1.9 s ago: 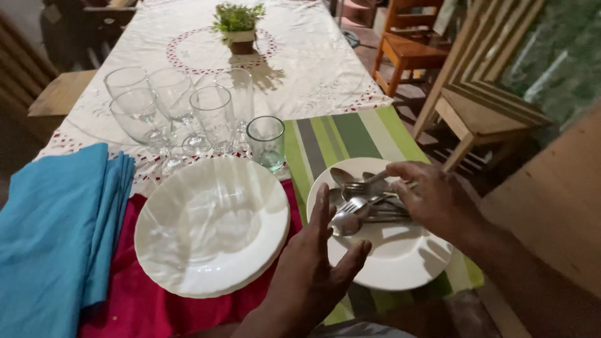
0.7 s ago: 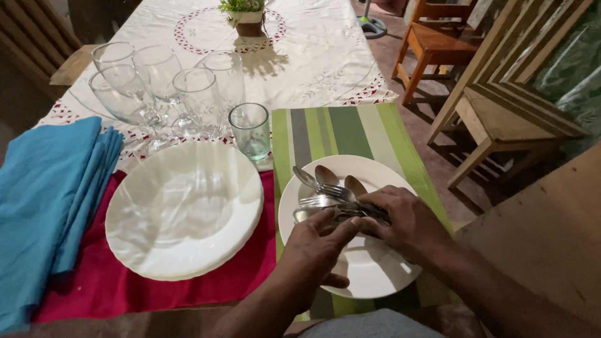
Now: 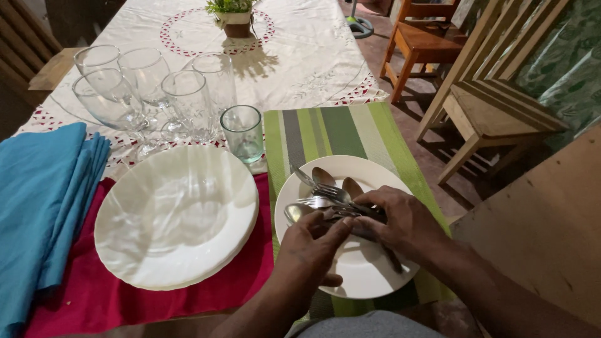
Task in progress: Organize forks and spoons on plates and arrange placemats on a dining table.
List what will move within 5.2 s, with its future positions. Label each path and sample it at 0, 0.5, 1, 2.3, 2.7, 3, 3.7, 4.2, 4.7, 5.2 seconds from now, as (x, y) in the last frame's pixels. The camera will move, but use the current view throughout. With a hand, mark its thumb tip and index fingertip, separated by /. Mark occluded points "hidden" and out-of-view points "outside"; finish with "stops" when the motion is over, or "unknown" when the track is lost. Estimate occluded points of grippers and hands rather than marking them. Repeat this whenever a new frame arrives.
bunch of metal forks: (340, 203) (340, 203) (340, 203) (356, 204) (363, 198) (346, 199) (284, 216) (291, 224) (293, 223) (301, 222)
left hand: (348, 222)/(346, 220) (338, 220)/(336, 224) (339, 227)/(338, 226) (337, 222)/(342, 236) (342, 223)/(349, 234) (344, 190)/(359, 200) (288, 200)/(294, 207) (294, 212)/(304, 213) (296, 212)/(301, 212) (304, 212)/(309, 209)
right hand: (354, 227)/(356, 204) (372, 203)/(375, 201) (379, 199)/(379, 194) (368, 210)/(368, 199) (380, 192)/(381, 193) (350, 201)/(349, 208) (373, 202)/(374, 197) (359, 217)/(359, 203) (374, 181)/(373, 180) (380, 190)/(377, 178)

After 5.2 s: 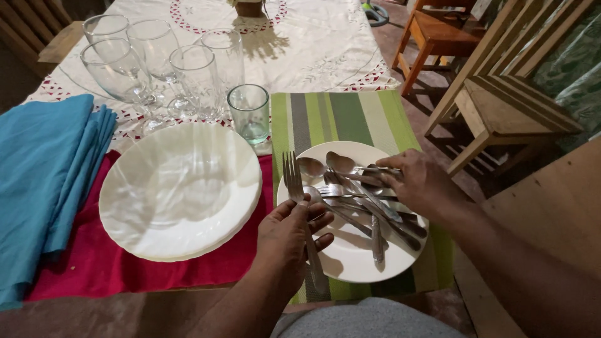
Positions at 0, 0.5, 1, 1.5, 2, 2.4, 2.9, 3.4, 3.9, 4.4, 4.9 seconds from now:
bunch of metal forks: (301, 211) (303, 211) (300, 214) (302, 209) (296, 206) (293, 206) (312, 210) (312, 214) stops
left hand: (305, 202)/(310, 199) (305, 202)/(314, 198) (303, 208)/(311, 204) (305, 192)/(317, 197) (296, 201)/(305, 201) (297, 203)/(303, 202) (325, 206)/(324, 201) (322, 210)/(321, 205) (334, 222)/(326, 216) (331, 218)/(324, 210) (328, 218)/(327, 212)
right hand: (383, 181)/(380, 169) (351, 208)/(355, 201) (355, 191)/(359, 188) (358, 144)/(353, 152) (359, 215)/(371, 202) (363, 209)/(367, 204) (330, 191)/(328, 196) (354, 222)/(357, 213) (360, 214)/(368, 207) (360, 214)/(363, 206) (364, 184)/(361, 189)

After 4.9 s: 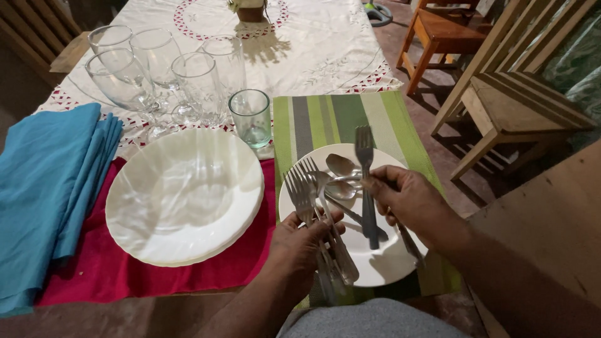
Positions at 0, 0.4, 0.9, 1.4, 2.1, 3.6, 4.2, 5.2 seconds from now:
bunch of metal forks: (317, 218) (314, 219) (234, 213) (160, 203) (161, 192) (209, 184) stops
bunch of metal spoons: (351, 192) (351, 192) (351, 192) (351, 192) (351, 192) (367, 188) (367, 186) (355, 194)
left hand: (331, 219)/(330, 213) (327, 219)/(329, 211) (250, 202)/(257, 199) (188, 192)/(195, 196) (185, 192)/(178, 177) (422, 236)/(401, 218) (362, 247)/(356, 258) (355, 200)/(353, 209)
right hand: (367, 184)/(364, 190) (379, 163)/(374, 169) (263, 199)/(267, 208) (193, 189)/(197, 198) (207, 202)/(217, 195) (395, 197)/(396, 180) (403, 195)/(402, 191) (383, 190)/(382, 188)

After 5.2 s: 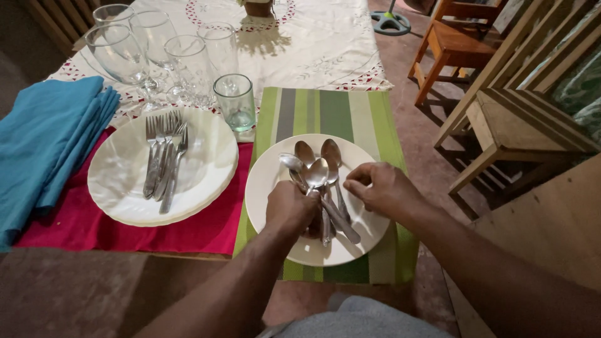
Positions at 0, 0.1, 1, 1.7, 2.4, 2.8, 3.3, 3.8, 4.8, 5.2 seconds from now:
bunch of metal spoons: (320, 188) (320, 189) (313, 184) (304, 178) (305, 179) (309, 178) (314, 189) (313, 185) (161, 153) (122, 167)
left hand: (317, 193)/(315, 202) (316, 193)/(316, 200) (320, 192)/(325, 197) (307, 195)/(299, 190) (309, 197)/(299, 188) (309, 198)/(301, 193) (322, 201)/(325, 205) (318, 181)/(325, 185) (172, 150)/(181, 161) (128, 175)/(133, 178)
right hand: (345, 187)/(347, 186) (344, 184)/(351, 182) (326, 200)/(331, 196) (317, 199)/(333, 194) (325, 202)/(342, 195) (330, 197)/(338, 197) (323, 197)/(322, 211) (321, 199)/(320, 217) (193, 186)/(196, 193) (149, 190)/(138, 172)

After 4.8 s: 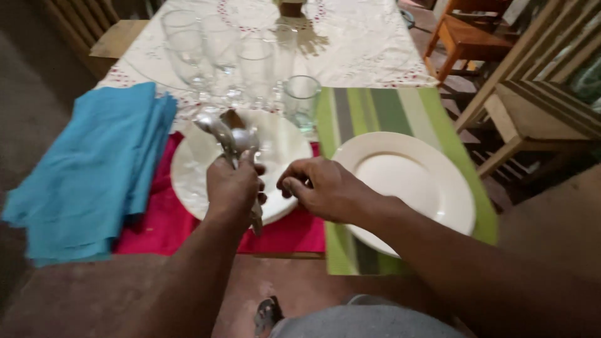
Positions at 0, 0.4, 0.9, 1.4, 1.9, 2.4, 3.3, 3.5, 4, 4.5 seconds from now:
bunch of metal forks: (236, 161) (229, 163) (253, 152) (260, 153) stops
bunch of metal spoons: (237, 155) (188, 172) (206, 174) (211, 159) (220, 152) stops
white flat dinner plates: (402, 191) (402, 191) (402, 191) (402, 191) (402, 191) (402, 191) (394, 191) (398, 192) (404, 170) (358, 165)
left hand: (250, 151)/(255, 162) (200, 179)/(204, 181) (220, 182)/(223, 182) (222, 177)/(222, 173) (239, 178)/(226, 162) (229, 177)/(210, 163) (352, 192)/(342, 177) (353, 189)/(342, 176) (350, 169)/(348, 166) (306, 180)/(304, 177)
right hand: (286, 185)/(284, 192) (224, 192)/(210, 175) (241, 186)/(240, 166) (226, 197)/(218, 167) (251, 182)/(246, 163) (343, 166)/(338, 155) (440, 179)/(444, 179) (449, 174)/(446, 182) (465, 141)/(442, 142) (444, 145)/(429, 155)

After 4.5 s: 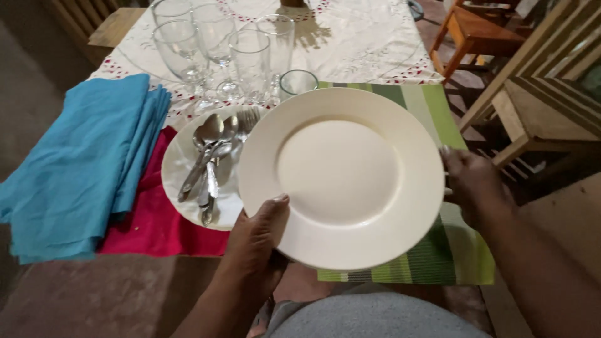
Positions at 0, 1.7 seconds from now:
white flat dinner plates: (341, 177) (359, 206)
green striped placemat: (404, 174) (458, 193)
left hand: (284, 193)/(286, 186) (312, 221)/(311, 213)
right hand: (448, 145)/(432, 155) (522, 193)/(537, 187)

